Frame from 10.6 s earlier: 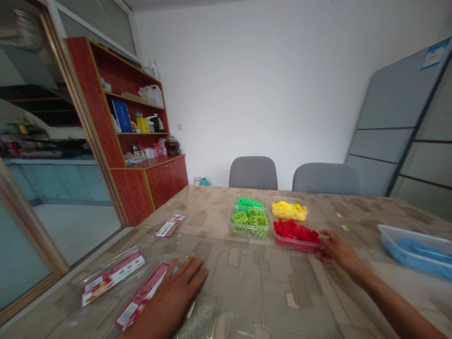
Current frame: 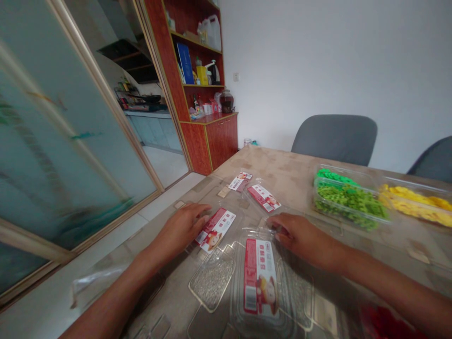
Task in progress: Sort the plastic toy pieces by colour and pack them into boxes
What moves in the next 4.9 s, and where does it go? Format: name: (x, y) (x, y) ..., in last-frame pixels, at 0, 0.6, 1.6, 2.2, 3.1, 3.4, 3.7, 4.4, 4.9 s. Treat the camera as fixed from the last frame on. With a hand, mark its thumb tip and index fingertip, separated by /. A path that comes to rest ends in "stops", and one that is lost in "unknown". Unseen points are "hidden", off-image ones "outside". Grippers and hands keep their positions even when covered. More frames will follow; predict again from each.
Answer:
clear box of red pieces: (387, 322) (387, 322) (387, 322) outside outside stops
clear lid with pink cartoon farmer label: (261, 276) (262, 278) outside outside outside outside outside outside outside
left hand: (207, 217)/(212, 209) (212, 214)/(217, 203) outside/(377, 299) outside/(350, 276) (394, 310)/(363, 285) (380, 293)/(359, 280) (379, 298)/(365, 284) (374, 291)/(359, 284) (382, 295)/(362, 291)
right hand: (281, 236)/(277, 240) (279, 230)/(265, 225) outside outside outside outside outside outside outside

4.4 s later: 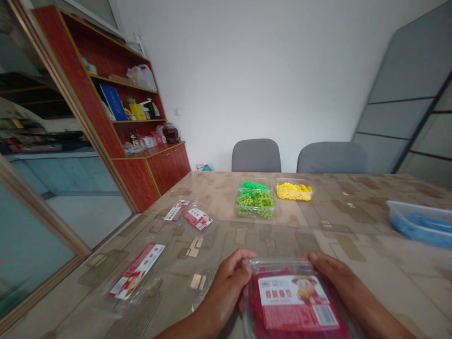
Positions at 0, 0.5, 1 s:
clear box of red pieces: (297, 309) (295, 310) (287, 307)

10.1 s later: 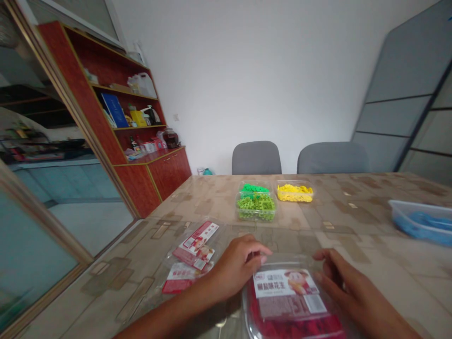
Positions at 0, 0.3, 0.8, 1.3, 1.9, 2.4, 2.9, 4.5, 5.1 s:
clear box of red pieces: (294, 311) (293, 314) (293, 314) (293, 316) (292, 314) (293, 317) (295, 325) (295, 326) (294, 331)
clear lid with white and maroon label: (288, 293) (292, 302) (293, 305) (293, 305) (292, 305) (292, 305) (293, 314) (293, 314) (289, 314)
left hand: (266, 259)/(274, 258) (264, 265)/(272, 256) (257, 264)/(253, 274) (255, 264)/(255, 267) (258, 261)/(257, 266) (258, 260)/(261, 268) (256, 273)/(261, 269) outside/(279, 280) outside/(261, 264)
right hand: (314, 269)/(314, 262) (314, 266)/(311, 274) (309, 260)/(314, 283) (308, 258)/(299, 269) (305, 259)/(300, 271) (312, 257)/(302, 267) (337, 294)/(317, 280) outside/(300, 280) outside/(294, 281)

